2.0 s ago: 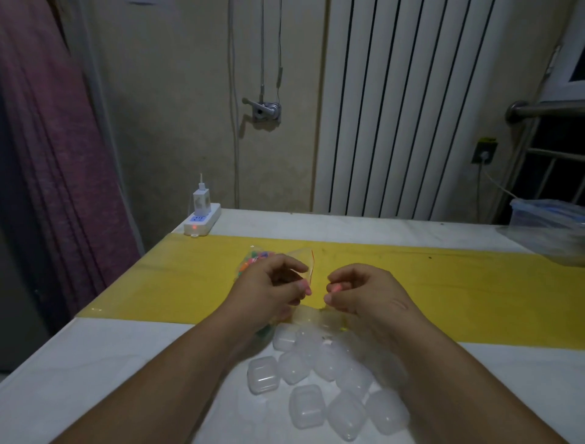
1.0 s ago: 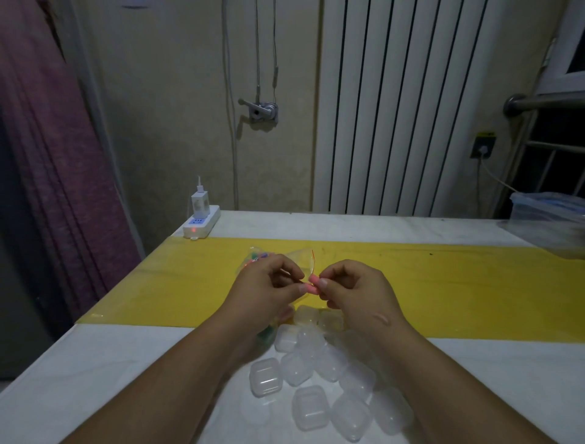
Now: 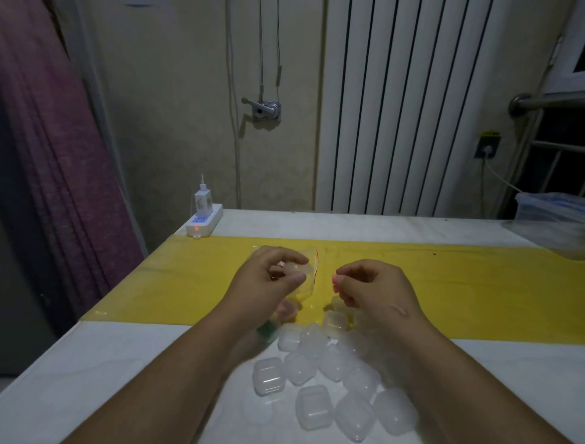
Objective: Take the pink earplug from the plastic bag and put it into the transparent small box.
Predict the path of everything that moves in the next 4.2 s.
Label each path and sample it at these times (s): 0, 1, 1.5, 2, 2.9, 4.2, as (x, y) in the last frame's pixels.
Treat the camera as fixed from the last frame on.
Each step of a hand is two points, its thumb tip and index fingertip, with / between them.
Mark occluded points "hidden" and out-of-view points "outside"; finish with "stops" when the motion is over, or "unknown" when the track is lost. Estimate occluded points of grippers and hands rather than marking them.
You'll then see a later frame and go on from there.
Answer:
pink earplug: (336, 287) (324, 293) hidden hidden (313, 279) (323, 278)
pink earplug: (335, 279) (324, 286) hidden hidden (312, 270) (324, 271)
small transparent box: (296, 272) (305, 268) (308, 271) (304, 276) (302, 274) (323, 273)
left hand: (301, 272)/(308, 261) (301, 277)/(303, 260) (313, 281)/(303, 268) (302, 290)/(311, 267) (316, 287)/(309, 263) (291, 256)/(296, 243)
right hand: (335, 276)/(334, 277) (324, 278)/(319, 290) (317, 271)/(315, 285) (326, 276)/(322, 285) (316, 270)/(314, 264) (328, 267)/(327, 268)

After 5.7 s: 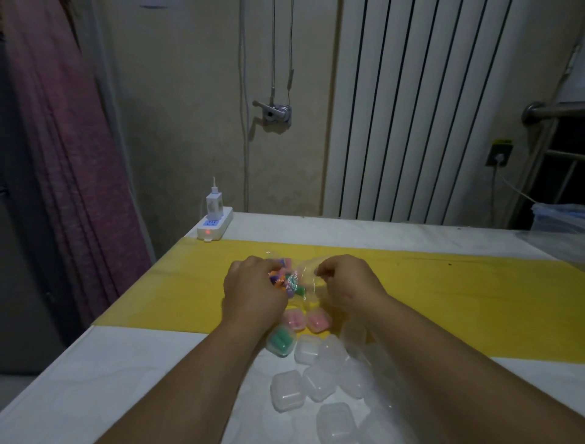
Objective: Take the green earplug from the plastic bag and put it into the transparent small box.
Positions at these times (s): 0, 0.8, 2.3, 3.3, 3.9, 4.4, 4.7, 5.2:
clear plastic bag of earplugs: (292, 277) (277, 269) (278, 269) (317, 282) stops
green earplug: hidden hidden hidden (327, 287) (339, 291) (340, 290) (343, 292) (347, 293)
green earplug: hidden hidden hidden (362, 299) (338, 300) (340, 300) (343, 302) (350, 301)
small transparent box: (308, 350) (308, 350) (308, 350) (308, 350) (308, 350) (308, 350) (308, 348) (322, 311)
left hand: (286, 282)/(282, 259) (284, 278)/(281, 282) (284, 278)/(281, 283) (319, 281)/(327, 276) (329, 290)/(332, 285) (324, 290)/(330, 286) (314, 346)/(323, 331) (323, 324)/(338, 291)
right hand: (329, 278)/(315, 273) (291, 288)/(292, 293) (293, 290)/(299, 290) (361, 283)/(353, 286) (341, 298)/(343, 276) (342, 294)/(341, 289) (344, 295)/(347, 291) (354, 292)/(347, 288)

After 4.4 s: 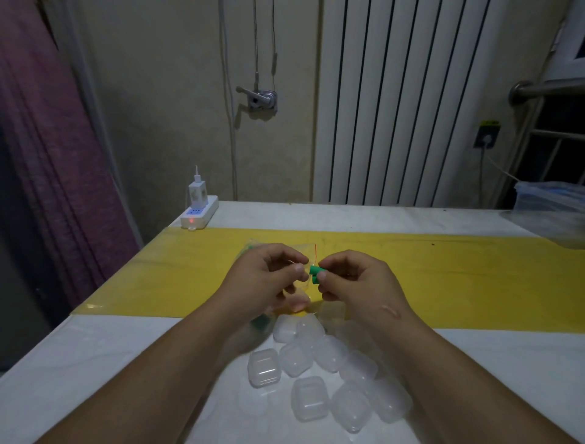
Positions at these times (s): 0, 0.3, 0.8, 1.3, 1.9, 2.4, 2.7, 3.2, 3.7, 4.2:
green earplug: (316, 270) (319, 271) (323, 272) (316, 286) (318, 285) (316, 281) (319, 276) (316, 276) (323, 273) (311, 282)
green earplug: (316, 279) (319, 282) (326, 280) (320, 293) (321, 292) (319, 289) (322, 284) (319, 286) (317, 288) (315, 290)
small transparent box: (286, 329) (286, 327) (298, 291) (300, 273) (307, 275) (300, 262) (302, 266) (302, 265) (303, 269) (304, 261)
left hand: (301, 270)/(307, 266) (292, 325)/(301, 311) (300, 303)/(314, 270) (298, 283)/(308, 257) (303, 290)/(317, 256) (295, 264)/(311, 244) (300, 266)/(305, 256) (298, 283)/(305, 246) (307, 276)/(308, 253) (305, 270)/(311, 254)
right hand: (318, 274)/(317, 269) (321, 275)/(323, 271) (331, 271)/(322, 267) (317, 271)/(312, 287) (321, 260)/(312, 286) (318, 282)/(314, 272) (322, 274)/(316, 270) (318, 271)/(314, 271) (307, 268)/(308, 265) (313, 276)/(307, 276)

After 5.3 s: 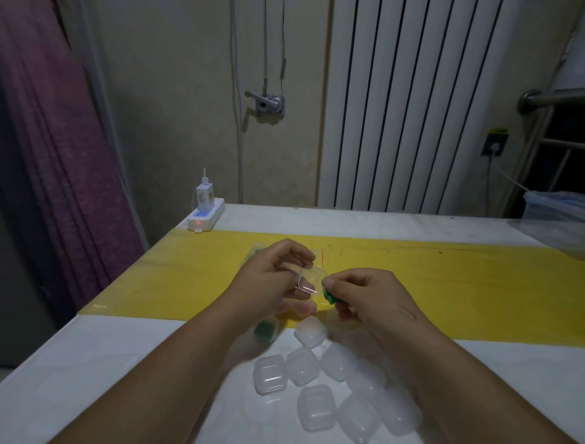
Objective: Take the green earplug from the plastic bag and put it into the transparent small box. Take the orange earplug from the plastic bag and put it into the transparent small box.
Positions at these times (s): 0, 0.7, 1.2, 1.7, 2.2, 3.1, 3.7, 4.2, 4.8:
clear plastic bag of earplugs: (282, 260) (282, 260) (282, 260) (282, 260) (282, 260) (280, 269) (274, 264) (267, 264) (261, 266)
green earplug: (327, 293) (313, 272) (316, 277) (328, 271) (324, 273) (289, 324) stops
green earplug: (331, 299) (313, 284) (317, 286) (329, 281) (324, 282) (285, 330) stops
small transparent box: (311, 280) (301, 278) (303, 279) (316, 274) (324, 276) (287, 327) stops
left hand: (298, 284)/(312, 266) (320, 295)/(319, 263) (321, 298)/(321, 266) (296, 271)/(316, 260) (305, 267)/(310, 250) (254, 271)/(270, 250) (271, 271)/(268, 262) (255, 277)/(262, 278) (241, 264)/(239, 249)
right hand: (323, 280)/(320, 289) (321, 276)/(315, 274) (324, 273)/(324, 268) (333, 270)/(336, 265) (327, 269)/(329, 266) (313, 279)/(306, 279) (307, 269)/(298, 268) (299, 274)/(282, 279) (284, 277)/(276, 273)

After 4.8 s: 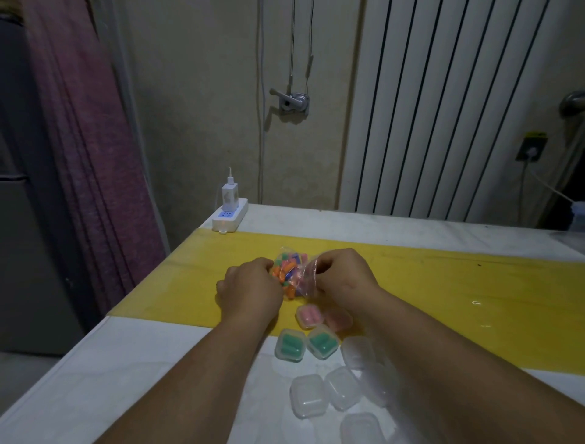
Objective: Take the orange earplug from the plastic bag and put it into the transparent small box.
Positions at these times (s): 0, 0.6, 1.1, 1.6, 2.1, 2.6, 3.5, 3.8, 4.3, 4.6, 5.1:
clear plastic bag of earplugs: (294, 275) (291, 273) (291, 268) (291, 271) (291, 271) (287, 271) (306, 275) (339, 279) stops
orange earplug: hidden hidden hidden hidden hidden hidden (340, 269) (364, 286) (351, 287) (337, 279) (341, 285)
orange earplug: hidden hidden hidden hidden hidden hidden hidden (388, 288) (396, 300) (394, 301) (382, 298)
left hand: (270, 270)/(268, 254) (271, 268)/(271, 257) (271, 268)/(274, 257) (269, 268)/(272, 257) (270, 271)/(274, 258) (269, 271)/(274, 257) (273, 268)/(271, 263) (322, 261)/(332, 257) (346, 288)/(372, 272) (336, 278)/(350, 274) (344, 287)/(350, 281)
right hand: (315, 286)/(308, 282) (297, 295)/(289, 284) (294, 276)/(292, 277) (305, 281)/(296, 277) (300, 279)/(292, 288) (290, 279)/(287, 283) (335, 269)/(343, 260) (365, 287)/(371, 272) (369, 300)/(381, 301) (369, 299)/(379, 302) (378, 299)/(377, 297)

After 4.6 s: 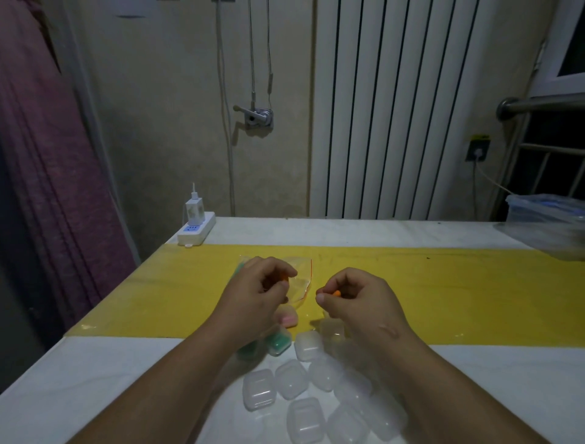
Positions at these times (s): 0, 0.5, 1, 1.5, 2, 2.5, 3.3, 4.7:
orange earplug: (285, 279) (289, 284) (307, 294) (307, 294) (327, 287) (323, 303) (314, 306) (305, 292)
orange earplug: (336, 294) (326, 293) (315, 285) (309, 285) (329, 278) (322, 295) hidden (304, 282)
small transparent box: (309, 346) (309, 346) (309, 346) (309, 346) (310, 347) (301, 287) (302, 285) (291, 286)
left hand: (285, 278)/(297, 273) (292, 286)/(297, 279) (305, 300)/(301, 291) (306, 301)/(300, 287) (320, 341)/(323, 321) (300, 296)/(301, 282) (309, 294)/(305, 277) (312, 298)/(309, 272)
right hand: (315, 295)/(322, 296) (324, 294)/(321, 292) (318, 283)/(321, 279) (312, 288)/(313, 284) (327, 281)/(331, 278) (333, 298)/(316, 293) (309, 288)/(304, 296) (309, 286)/(304, 283)

